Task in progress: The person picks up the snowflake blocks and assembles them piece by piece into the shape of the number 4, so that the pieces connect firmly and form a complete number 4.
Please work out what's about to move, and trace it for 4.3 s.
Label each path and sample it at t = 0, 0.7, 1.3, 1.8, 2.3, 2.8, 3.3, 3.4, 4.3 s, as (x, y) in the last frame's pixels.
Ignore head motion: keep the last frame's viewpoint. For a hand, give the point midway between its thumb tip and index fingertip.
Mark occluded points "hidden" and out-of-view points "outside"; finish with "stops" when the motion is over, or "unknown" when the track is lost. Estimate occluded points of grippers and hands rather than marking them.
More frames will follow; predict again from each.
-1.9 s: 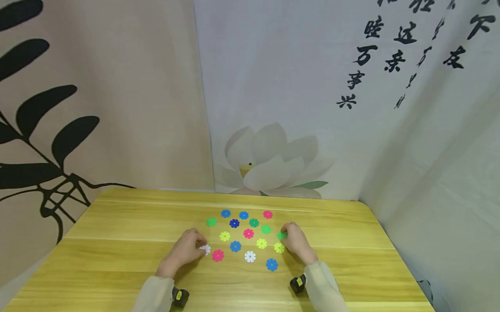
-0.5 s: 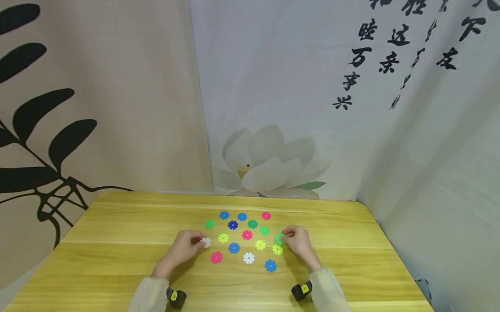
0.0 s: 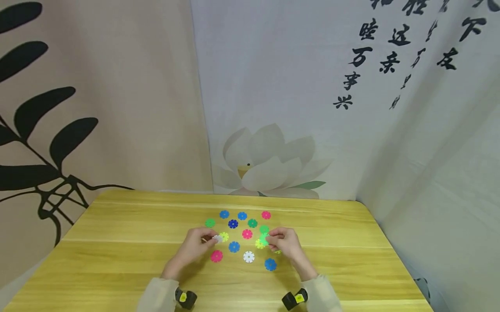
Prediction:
white snowflake block: (216, 239) (230, 241) (233, 243) (235, 244) (235, 241) (230, 237) (224, 231) (222, 229) (219, 223)
light green snowflake block: (265, 240) (247, 243) (244, 246) (243, 248) (243, 244) (239, 240) (233, 234) (231, 232) (227, 224)
left hand: (214, 239) (227, 241) (231, 243) (232, 244) (232, 242) (228, 239) (220, 233) (220, 231) (215, 225)
right hand: (262, 237) (245, 241) (243, 243) (242, 245) (241, 240) (266, 233) (278, 234) (278, 235) (270, 248)

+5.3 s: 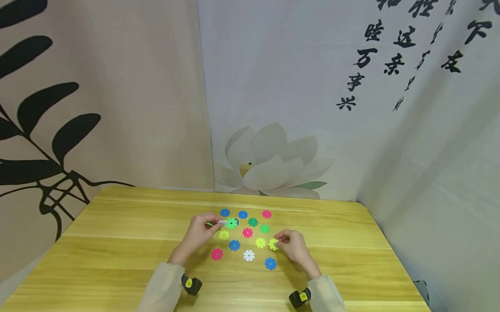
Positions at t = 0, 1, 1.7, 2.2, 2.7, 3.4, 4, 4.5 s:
yellow snowflake block: (273, 244) (249, 227) (248, 227) (248, 228) (247, 229) (249, 225) (241, 223) (234, 221)
left hand: (219, 224) (226, 227) (226, 229) (226, 230) (226, 230) (228, 224) (234, 227) (226, 225)
right hand: (270, 241) (249, 228) (247, 228) (246, 229) (245, 229) (248, 226) (240, 223) (247, 225)

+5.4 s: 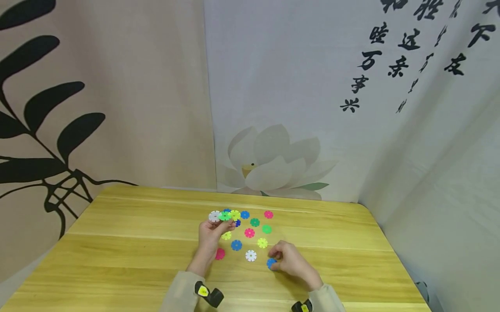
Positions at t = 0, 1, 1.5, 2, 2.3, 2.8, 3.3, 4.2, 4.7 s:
yellow snowflake block: (235, 215) (234, 214) (236, 215) (240, 217) (241, 219) (241, 222) (242, 222) (236, 218) (236, 218)
blue snowflake block: (272, 263) (272, 264) (264, 239) (255, 226) (253, 224) (251, 227) (251, 227) (246, 222) (246, 221)
right hand: (264, 262) (266, 262) (261, 239) (253, 224) (250, 222) (248, 226) (247, 225) (256, 238) (256, 242)

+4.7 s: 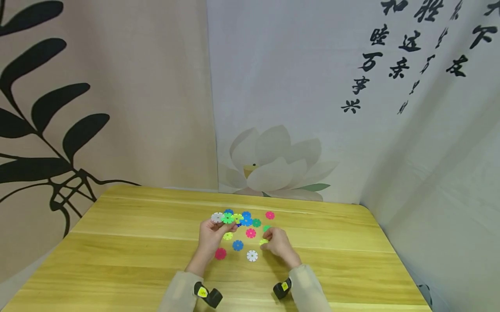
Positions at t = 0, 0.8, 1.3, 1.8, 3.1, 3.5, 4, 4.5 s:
yellow snowflake block: (263, 243) (267, 241) (268, 240) (269, 235) (259, 222) (256, 218) (253, 214) (252, 215)
right hand: (257, 242) (262, 242) (264, 242) (267, 236) (256, 223) (256, 217) (262, 220) (261, 227)

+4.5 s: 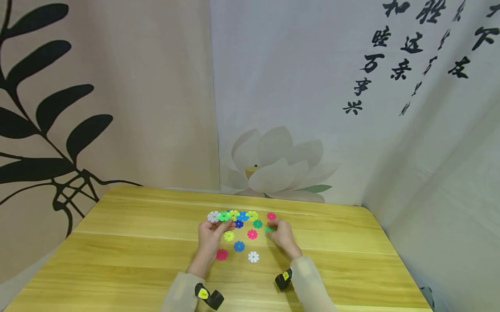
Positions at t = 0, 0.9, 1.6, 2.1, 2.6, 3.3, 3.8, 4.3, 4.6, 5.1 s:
white snowflake block: (213, 217) (213, 216) (213, 217) (213, 217) (214, 217) (209, 218) (203, 219) (202, 217) (203, 217) (197, 216)
light green snowflake block: (224, 217) (223, 215) (223, 217) (224, 217) (224, 217) (220, 219) (213, 219) (212, 219) (213, 220) (208, 217)
yellow snowflake block: (234, 215) (232, 214) (232, 215) (234, 215) (233, 215) (229, 218) (223, 219) (222, 220) (223, 222) (218, 217)
blue snowflake block: (243, 216) (242, 215) (242, 216) (243, 216) (243, 217) (238, 221) (233, 222) (231, 224) (233, 226) (227, 221)
yellow snowflake block: (252, 216) (251, 215) (251, 216) (252, 216) (252, 216) (247, 221) (242, 222) (241, 224) (241, 227) (237, 220)
light green snowflake block: (270, 230) (271, 234) (266, 227) (263, 219) (261, 219) (256, 224) (251, 226) (249, 230) (249, 231) (245, 224)
left hand: (227, 220) (226, 219) (226, 220) (227, 220) (227, 220) (231, 223) (235, 225) (233, 227) (234, 229) (229, 224)
right hand: (262, 228) (266, 230) (265, 223) (263, 217) (260, 217) (255, 222) (250, 224) (247, 228) (247, 229) (245, 224)

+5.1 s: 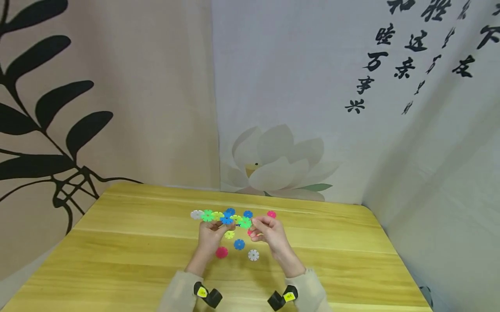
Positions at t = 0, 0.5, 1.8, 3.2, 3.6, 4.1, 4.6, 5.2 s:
white snowflake block: (197, 214) (191, 214) (191, 215) (194, 216) (195, 217) (196, 216) (197, 217) (203, 196)
light green snowflake block: (208, 216) (202, 214) (202, 215) (205, 216) (206, 217) (207, 217) (207, 217) (211, 201)
yellow snowflake block: (218, 216) (212, 213) (212, 213) (214, 214) (215, 215) (216, 216) (217, 216) (220, 204)
white snowflake block: (254, 255) (254, 255) (253, 251) (253, 217) (254, 217) (255, 219) (256, 220) (251, 223)
right hand: (245, 223) (247, 247) (250, 247) (253, 215) (253, 218) (254, 221) (254, 222) (250, 223)

